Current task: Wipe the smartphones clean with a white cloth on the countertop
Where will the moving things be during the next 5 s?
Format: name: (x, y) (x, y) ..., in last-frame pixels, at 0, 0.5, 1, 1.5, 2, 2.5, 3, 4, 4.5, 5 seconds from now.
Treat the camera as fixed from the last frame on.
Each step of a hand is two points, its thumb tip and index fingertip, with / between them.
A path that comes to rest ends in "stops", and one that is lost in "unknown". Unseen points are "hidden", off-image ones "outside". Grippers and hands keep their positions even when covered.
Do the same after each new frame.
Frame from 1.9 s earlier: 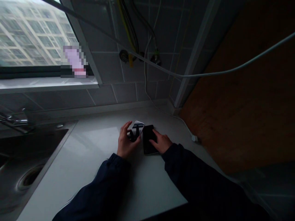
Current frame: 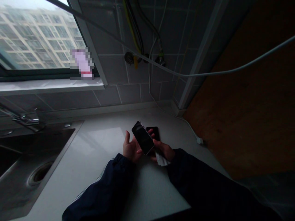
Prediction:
pink smartphone: (143, 138) (138, 139) (144, 143) (149, 150) (146, 147) (145, 146) stops
white cloth: (162, 160) (163, 149) (164, 143) (163, 138) (160, 136) (159, 135) (160, 126) (147, 136) (148, 136) (144, 142)
left hand: (128, 130)/(144, 126) (129, 129)/(147, 131) (142, 134)/(152, 133) (147, 140)/(160, 148) (143, 138)/(156, 147) (142, 136)/(155, 140) (138, 132)/(155, 138) (139, 132)/(153, 134) stops
right hand: (152, 138)/(142, 149) (153, 135)/(150, 141) (158, 130)/(158, 130) (161, 129)/(164, 128) (157, 132)/(157, 131) (157, 131)/(157, 132) (161, 129)/(159, 127) (147, 150)/(144, 136) (146, 150)/(144, 136) (142, 159)/(139, 142)

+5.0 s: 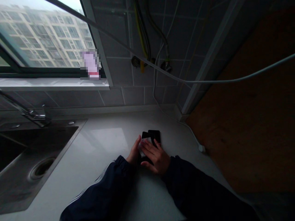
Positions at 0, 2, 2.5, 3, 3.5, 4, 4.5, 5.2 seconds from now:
pink smartphone: (146, 148) (147, 153) (147, 154) (147, 152) (144, 149) (146, 148) (144, 147) (141, 145)
white cloth: (145, 145) (148, 138) (146, 136) (151, 139) (143, 157) (143, 154) (142, 149) (146, 145)
left hand: (141, 136)/(152, 139) (143, 139)/(150, 135) (144, 139)/(147, 134) (144, 138)/(156, 136) (137, 135)/(154, 141) (135, 136)/(152, 140) (134, 136)/(149, 137) (132, 133)/(150, 135)
right hand: (142, 162)/(140, 145) (143, 153)/(143, 137) (141, 154)/(141, 136) (148, 152)/(147, 138) (142, 178)/(137, 161) (142, 171)/(136, 155) (139, 164)/(136, 150) (147, 156)/(142, 148)

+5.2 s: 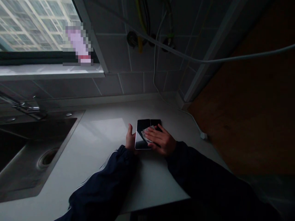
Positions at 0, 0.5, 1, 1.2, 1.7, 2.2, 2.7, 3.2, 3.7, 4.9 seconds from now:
pink smartphone: (143, 134) (144, 135) (142, 134) (142, 134) (145, 134) (149, 140) (149, 144) (147, 143) (148, 145) (146, 143)
white cloth: (147, 134) (143, 146) (145, 141) (146, 140) (147, 133) (153, 126) (155, 129) (156, 131) stops
right hand: (150, 145)/(144, 138) (144, 163)/(138, 150) (151, 147)/(142, 144) (151, 148)/(142, 143) (148, 145)/(144, 132) (152, 137)/(151, 123) (156, 132)/(151, 124) (157, 128)/(154, 126) (157, 128)/(154, 126) (157, 127)/(157, 132)

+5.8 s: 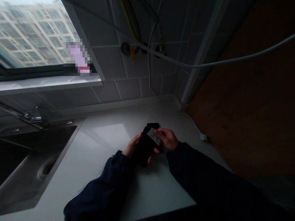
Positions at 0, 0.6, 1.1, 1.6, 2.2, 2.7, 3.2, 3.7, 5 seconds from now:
pink smartphone: (144, 147) (145, 147) (145, 147) (145, 147) (145, 147) (145, 147) (143, 144) (137, 138) (147, 142)
white cloth: (154, 136) (154, 136) (154, 136) (154, 136) (155, 136) (155, 135) (156, 133) (157, 131) (152, 129)
left hand: (142, 132)/(158, 145) (142, 132)/(157, 146) (142, 132)/(158, 145) (143, 132)/(158, 147) (143, 132)/(157, 150) (143, 131)/(158, 146) (141, 130)/(157, 141) (132, 126)/(145, 132) (141, 130)/(149, 127)
right hand: (154, 131)/(157, 137) (154, 131)/(155, 136) (154, 131)/(157, 136) (154, 131)/(155, 136) (155, 131)/(155, 137) (154, 131)/(157, 137) (156, 128)/(157, 133) (156, 128)/(158, 128) (152, 138)/(148, 127)

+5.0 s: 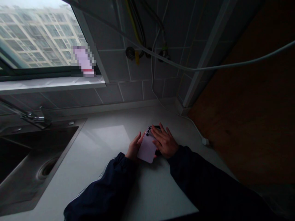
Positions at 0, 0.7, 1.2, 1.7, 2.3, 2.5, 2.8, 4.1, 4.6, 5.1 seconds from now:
pink smartphone: (148, 145) (147, 143) (143, 140) (145, 140) (148, 146) (149, 146) (149, 147) (146, 139) (146, 141) (148, 144)
white cloth: (153, 132) (150, 137) (147, 146) (145, 151) (148, 138) (151, 132) (153, 130) (144, 150) (147, 142) (152, 136)
left hand: (142, 132)/(151, 129) (140, 131)/(148, 128) (134, 129)/(145, 128) (130, 129)/(145, 127) (139, 131)/(151, 130) (140, 132)/(152, 131) (140, 133)/(151, 131) (129, 130)/(148, 129) (132, 129)/(149, 128) (134, 129)/(150, 129)
right hand: (153, 141)/(149, 130) (148, 150)/(146, 135) (144, 170)/(140, 149) (143, 183)/(136, 154) (147, 153)/(144, 136) (149, 148)/(147, 132) (152, 143)/(152, 127) (144, 166)/(136, 152) (148, 151)/(145, 139) (156, 139)/(150, 136)

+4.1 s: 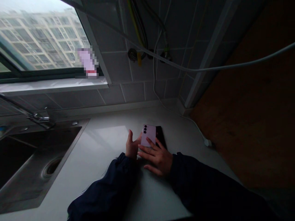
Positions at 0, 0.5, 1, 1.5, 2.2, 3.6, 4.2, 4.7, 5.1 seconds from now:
pink smartphone: (147, 140) (148, 142) (149, 145) stops
white cloth: (145, 150) (148, 143) (154, 137) (154, 134) (152, 137) (153, 132) (152, 134) (147, 141) (153, 130)
left hand: (131, 130)/(150, 130) (133, 130)/(150, 129) (135, 130)/(152, 130) (138, 131)/(151, 130) (139, 131)/(150, 131) (140, 131)/(151, 130) (139, 130)/(150, 128) stops
right hand: (145, 166)/(138, 153) (150, 151)/(146, 139) (158, 140)/(152, 136) (154, 144)/(151, 136) (148, 158)/(144, 143) (153, 142)/(149, 132) (149, 147)/(146, 136) (148, 161)/(143, 144) (150, 150)/(146, 137)

